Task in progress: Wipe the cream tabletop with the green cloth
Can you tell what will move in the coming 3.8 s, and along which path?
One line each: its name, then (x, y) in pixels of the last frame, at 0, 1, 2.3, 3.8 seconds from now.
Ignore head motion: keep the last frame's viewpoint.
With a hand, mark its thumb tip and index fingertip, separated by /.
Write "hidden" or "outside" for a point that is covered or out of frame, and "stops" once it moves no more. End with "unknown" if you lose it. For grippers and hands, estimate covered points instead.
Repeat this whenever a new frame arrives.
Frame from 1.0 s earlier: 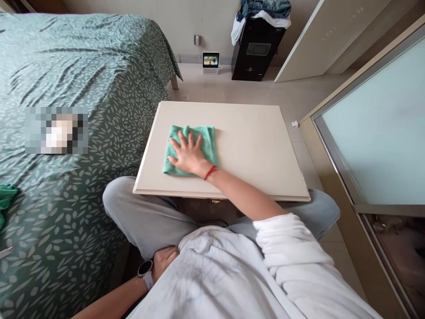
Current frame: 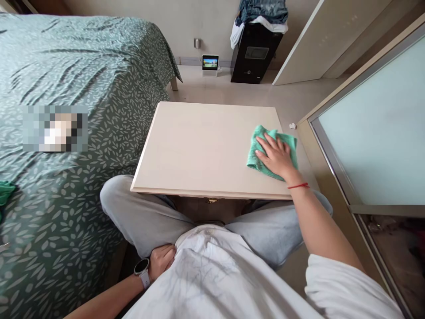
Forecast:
green cloth: (272, 152) (159, 176) (270, 122) (167, 151)
right hand: (255, 151)/(253, 139) (152, 193)/(132, 197) (265, 116)/(268, 111) (153, 162)/(144, 147)

